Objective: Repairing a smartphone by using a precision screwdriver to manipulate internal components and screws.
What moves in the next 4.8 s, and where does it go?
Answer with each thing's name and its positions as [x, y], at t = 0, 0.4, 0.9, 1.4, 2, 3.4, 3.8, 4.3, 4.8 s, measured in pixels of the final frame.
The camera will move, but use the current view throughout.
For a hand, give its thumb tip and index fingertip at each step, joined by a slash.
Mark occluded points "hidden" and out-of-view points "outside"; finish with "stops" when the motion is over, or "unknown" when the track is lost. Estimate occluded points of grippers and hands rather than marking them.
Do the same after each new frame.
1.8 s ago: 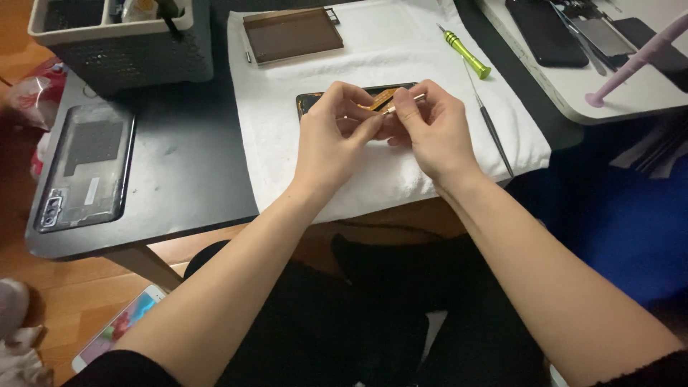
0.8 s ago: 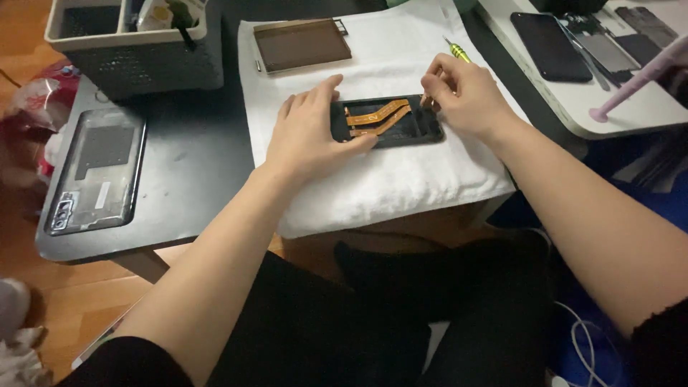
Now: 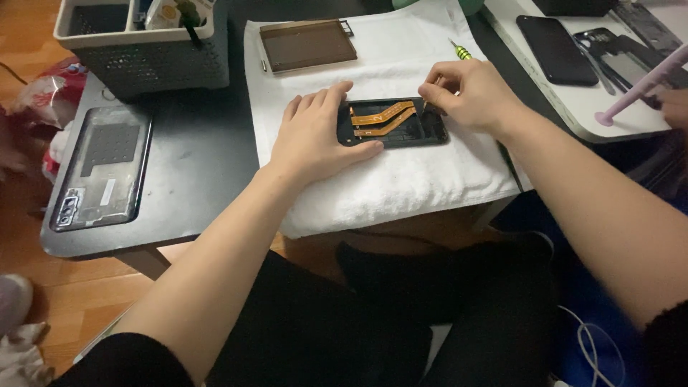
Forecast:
left hand: [380, 145]/[351, 84] [378, 145]/[351, 88] [392, 141]/[371, 77] [429, 139]/[411, 106] [429, 133]/[412, 107] [425, 133]/[406, 94] [422, 132]/[404, 102] stops
right hand: [420, 89]/[430, 101] [429, 82]/[461, 98] [436, 94]/[455, 108] [422, 89]/[434, 90] [434, 99]/[435, 101] [433, 105]/[430, 100] [420, 101]/[450, 107] [459, 110]/[447, 103] [420, 103]/[436, 107]

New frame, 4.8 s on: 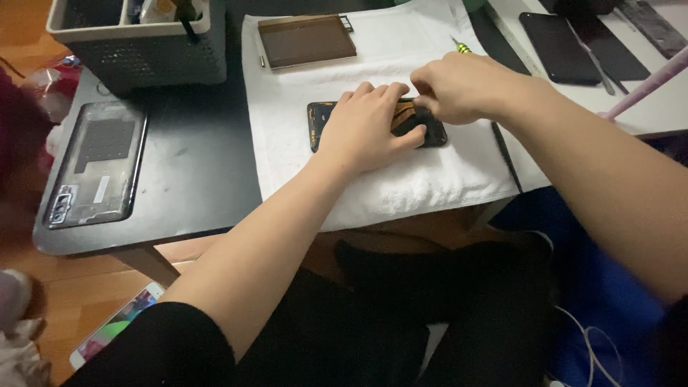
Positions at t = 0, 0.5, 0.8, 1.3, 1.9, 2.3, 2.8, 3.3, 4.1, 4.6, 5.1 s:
small silver precision screwdriver: hidden hidden hidden [430, 124] [442, 128] [442, 129] [447, 124] [443, 118] [454, 112] [479, 101] [482, 105]
left hand: [421, 129]/[403, 101] [419, 128]/[403, 104] [419, 129]/[402, 104] [290, 60]/[303, 53] [252, 69]/[253, 51] [260, 49]/[259, 48] [288, 43]/[284, 16] [396, 97]/[396, 99] [426, 103]/[421, 95] [458, 107]/[451, 103] [463, 109]/[456, 107]
right hand: [421, 100]/[436, 104] [417, 98]/[434, 106] [416, 97]/[430, 103] [417, 116]/[426, 135] [427, 121]/[429, 139] [423, 122]/[428, 142] [433, 126]/[438, 123] [429, 115]/[430, 118] [449, 102]/[444, 109] [479, 85]/[467, 101] [478, 89]/[464, 111]

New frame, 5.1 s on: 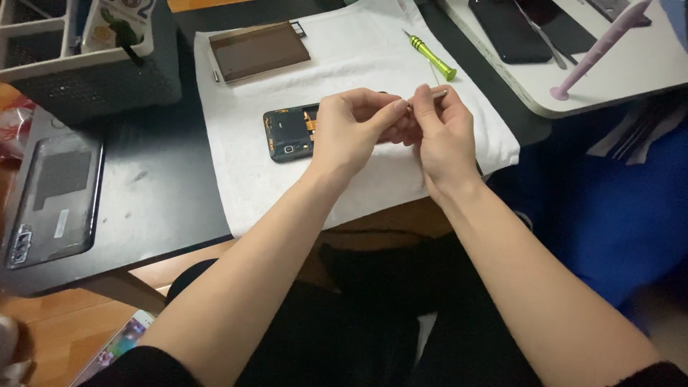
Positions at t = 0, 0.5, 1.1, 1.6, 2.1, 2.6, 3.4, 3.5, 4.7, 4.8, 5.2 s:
small silver precision screwdriver: [427, 97] [428, 101] [428, 90] [439, 86] [438, 93] [434, 88] [399, 84] [392, 88] stops
left hand: [406, 102]/[402, 102] [403, 99]/[399, 98] [398, 87]/[400, 88] [411, 88]/[405, 88] [414, 92]/[397, 85] [402, 96]/[400, 90] [337, 139]/[316, 106] stops
right hand: [420, 82]/[411, 105] [422, 82]/[414, 104] [424, 73]/[419, 93] [440, 69]/[420, 72] [435, 79]/[429, 84] [424, 74]/[427, 95] [385, 84]/[384, 94] [379, 92]/[378, 101] [374, 99]/[372, 106] stops

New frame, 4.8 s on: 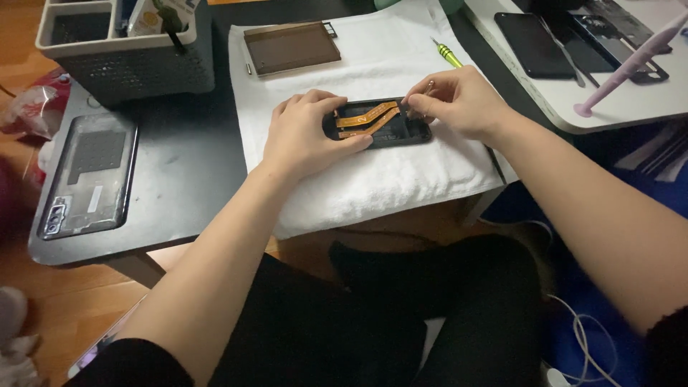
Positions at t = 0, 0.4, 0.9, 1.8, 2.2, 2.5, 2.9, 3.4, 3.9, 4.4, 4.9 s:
right hand: [408, 101]/[403, 105] [409, 102]/[405, 109] [408, 100]/[408, 106] [406, 109]/[406, 102] [407, 106]/[411, 113] [409, 106]/[411, 118] [415, 106]/[415, 104] [406, 107]/[412, 110] [414, 109]/[407, 114] [409, 108]/[419, 113] [407, 101]/[413, 111]

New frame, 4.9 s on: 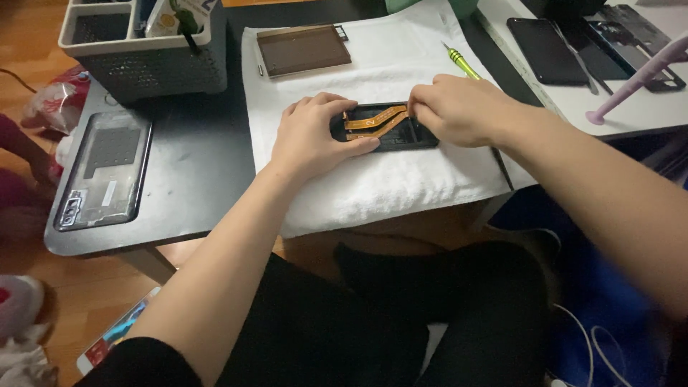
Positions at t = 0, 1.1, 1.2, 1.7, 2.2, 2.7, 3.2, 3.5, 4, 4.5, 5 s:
small silver precision screwdriver: hidden [417, 101] [420, 102] [429, 96] [426, 97] [424, 99] [422, 94] [422, 101] [432, 96] stops
right hand: [416, 104]/[422, 115] [419, 100]/[430, 108] [423, 105]/[429, 115] [419, 96]/[425, 103] [406, 84]/[445, 121] [413, 106]/[438, 122] [410, 95]/[426, 101] [418, 106]/[425, 113] [410, 99]/[433, 99] [409, 102]/[430, 112] [405, 105]/[426, 113]

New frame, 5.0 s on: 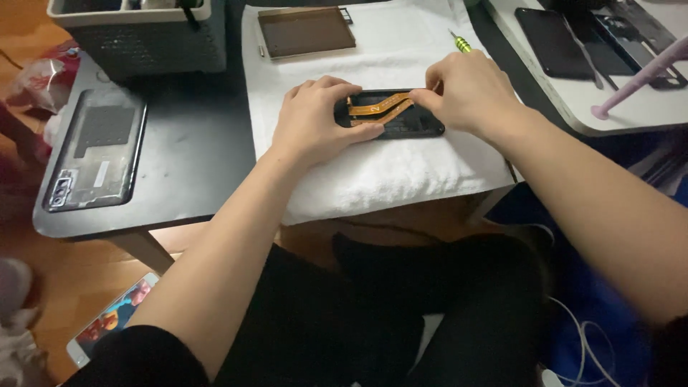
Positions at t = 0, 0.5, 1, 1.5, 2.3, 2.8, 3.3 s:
small silver precision screwdriver: [436, 88] hidden hidden hidden [427, 99] [444, 101] [462, 104]
left hand: [380, 126]/[361, 91] [380, 126]/[361, 92] [380, 127]/[361, 92] [380, 128]/[361, 93] [380, 127]/[361, 93] [380, 128]/[360, 95] [273, 53]/[272, 43]
right hand: [411, 93]/[432, 101] [431, 89]/[441, 94] [429, 104]/[437, 100] [429, 104]/[444, 110] [452, 100]/[435, 103] [424, 100]/[448, 119] [449, 96]/[449, 114]

